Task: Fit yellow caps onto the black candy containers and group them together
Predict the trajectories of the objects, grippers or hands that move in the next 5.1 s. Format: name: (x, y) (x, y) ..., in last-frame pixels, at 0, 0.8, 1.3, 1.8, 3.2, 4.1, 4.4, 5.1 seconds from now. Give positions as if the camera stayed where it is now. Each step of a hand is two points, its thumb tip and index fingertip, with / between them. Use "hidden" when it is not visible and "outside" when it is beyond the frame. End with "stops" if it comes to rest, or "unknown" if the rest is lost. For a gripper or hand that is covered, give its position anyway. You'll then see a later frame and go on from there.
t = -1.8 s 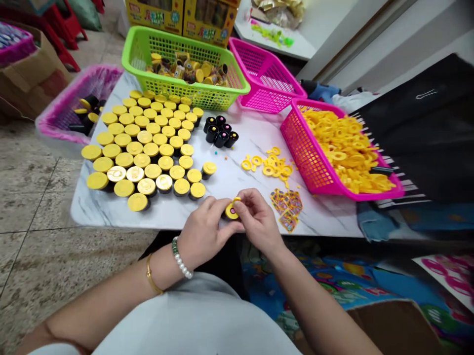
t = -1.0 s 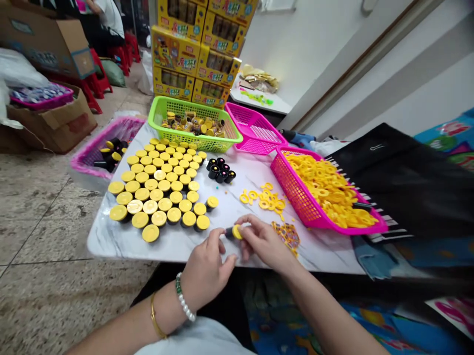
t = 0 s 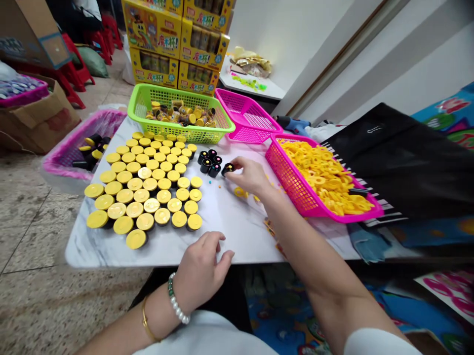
black candy container: (227, 170) (224, 239) (225, 242) (223, 241) (226, 244) (211, 221) (201, 210) (201, 210)
yellow cap: hidden (241, 189) (229, 241) (226, 237) (227, 241) (215, 218) (202, 204) (202, 204)
left hand: (226, 251)/(226, 241) (224, 245)/(226, 234) (225, 247)/(228, 240) (230, 245)/(226, 245) (235, 252)/(227, 238) (222, 254)/(224, 254) (226, 253)/(228, 257) (225, 247)/(228, 231)
right hand: (228, 175)/(227, 171) (234, 192)/(240, 191) (223, 235)/(232, 235) (222, 231)/(234, 234) (232, 227)/(233, 234) (213, 211)/(215, 216) (212, 172)/(220, 174) (238, 233)/(239, 228)

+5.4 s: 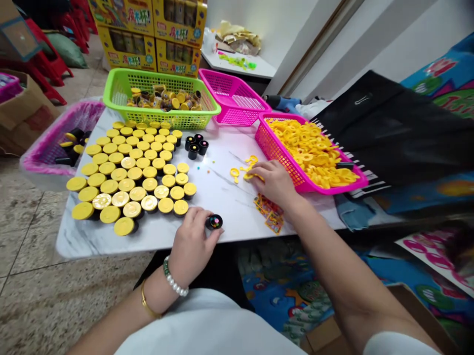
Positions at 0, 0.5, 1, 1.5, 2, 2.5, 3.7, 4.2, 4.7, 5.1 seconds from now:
black candy container: (214, 223) (215, 224) (213, 223) (213, 223) (221, 223) (220, 223) (216, 221) (212, 223) (193, 205) (193, 205)
yellow cap: (250, 176) (219, 226) (216, 221) (215, 220) (222, 220) (221, 221) (217, 218) (215, 220) (193, 200) (193, 200)
left hand: (216, 226)/(215, 218) (218, 228)/(217, 219) (219, 228)/(222, 226) (220, 226)/(220, 216) (218, 225)/(216, 219) (216, 227)/(216, 221) (218, 227)/(219, 216) (216, 226)/(218, 214) (214, 227)/(215, 233) (215, 225)/(214, 211)
right hand: (253, 175)/(249, 175) (219, 222)/(214, 213) (213, 220)/(219, 218) (214, 217)/(221, 217) (224, 211)/(222, 211) (213, 227)/(214, 220) (210, 218)/(219, 220) (211, 218)/(216, 218) (202, 165)/(204, 165) (214, 163)/(217, 159)

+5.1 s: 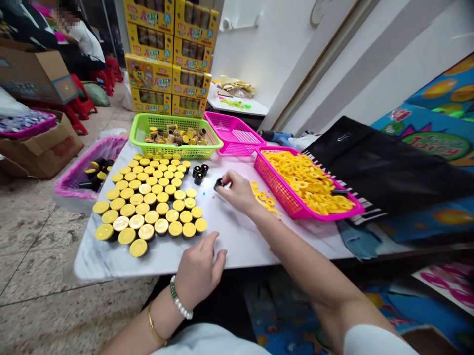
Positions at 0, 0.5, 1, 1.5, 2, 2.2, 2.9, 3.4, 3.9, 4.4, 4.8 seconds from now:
black candy container: (219, 184) (221, 242) (223, 244) (223, 248) (224, 246) (223, 248) (224, 247) (225, 246) (224, 245) (223, 248) (221, 250)
yellow cap: hidden hidden (237, 255) (224, 246) (225, 244) (224, 244) (225, 245) (226, 243) (224, 240) (225, 246) (223, 246)
left hand: (222, 250)/(220, 237) (224, 249)/(220, 238) (227, 251)/(221, 237) (222, 249)/(220, 239) (226, 250)/(223, 239) (226, 250)/(222, 240) (226, 251)/(222, 244) (225, 251)/(227, 245) (224, 244)/(229, 249) (227, 251)/(225, 239) (225, 252)/(225, 245)
right hand: (219, 191)/(222, 187) (240, 214)/(235, 203) (239, 273)/(234, 251) (224, 230)/(220, 229) (224, 235)/(221, 233) (224, 241)/(225, 237) (221, 233)/(227, 238) (222, 233)/(230, 239) (223, 236)/(229, 241) (236, 232)/(233, 244) (217, 242)/(223, 242)

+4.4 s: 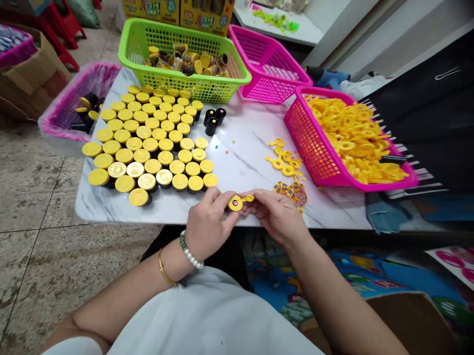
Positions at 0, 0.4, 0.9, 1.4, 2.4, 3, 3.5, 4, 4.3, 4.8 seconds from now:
black candy container: (233, 205) (231, 207) (230, 182) (211, 161) stops
yellow cap: (236, 203) (234, 204) (236, 177) (212, 157) stops
black candy container: (220, 115) (220, 115) (220, 115) (219, 113) (229, 205) (229, 207) stops
yellow cap: hidden hidden hidden hidden (293, 163) (235, 205) stops
left hand: (238, 209)/(237, 197) (235, 210)/(236, 203) (228, 213)/(227, 210) (232, 213)/(231, 217) (232, 211)/(232, 196) (235, 209)/(233, 202) (233, 212)/(233, 204) (232, 213)/(236, 207) (238, 212)/(237, 205) (238, 214)/(236, 198)
right hand: (253, 190)/(246, 202) (228, 199)/(234, 199) (231, 181)/(233, 177) (224, 119)/(218, 108) (287, 163)/(288, 160) (230, 202)/(232, 200) (230, 204)/(236, 203) (233, 202)/(237, 203) (231, 202)/(236, 202) (234, 203)/(241, 200)

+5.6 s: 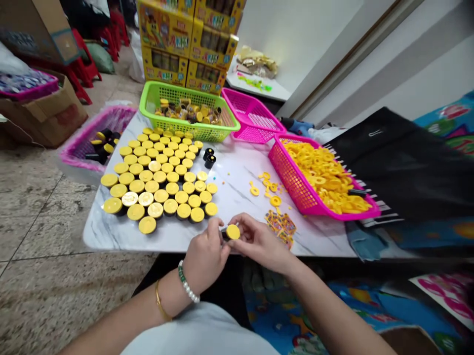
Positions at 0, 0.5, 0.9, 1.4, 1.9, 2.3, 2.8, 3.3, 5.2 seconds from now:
black candy container: (227, 234) (219, 201) stops
yellow cap: (233, 232) (221, 197) stops
left hand: (227, 242)/(225, 228) (229, 241)/(227, 250) (230, 242)/(227, 251) (231, 243)/(229, 253) (231, 237)/(231, 231) (232, 237)/(233, 232) (228, 244)/(229, 246) (218, 254)/(218, 254) (211, 255)/(210, 250)
right hand: (230, 237)/(232, 225) (222, 180)/(219, 176) (229, 167)/(225, 170) (233, 171)/(240, 177) (229, 173)/(231, 171) (238, 188)/(235, 189) (229, 233)/(223, 232) (228, 242)/(227, 250) unknown

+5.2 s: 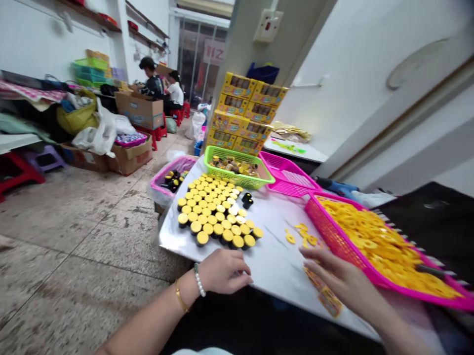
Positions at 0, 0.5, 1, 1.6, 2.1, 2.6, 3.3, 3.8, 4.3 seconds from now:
black candy container: (248, 203) (254, 209) (268, 241) (265, 261) (263, 273) (269, 274) (264, 272) (268, 274) (268, 276)
yellow cap: hidden hidden hidden hidden (295, 236) (281, 258) (270, 267) stops
left hand: (251, 280)/(250, 278) (256, 285)/(250, 278) (255, 277)/(252, 274) (268, 273)/(268, 248) (267, 277)/(266, 262) (273, 282)/(261, 270) (267, 275)/(264, 270) (271, 277)/(269, 273) (273, 279)/(269, 275)

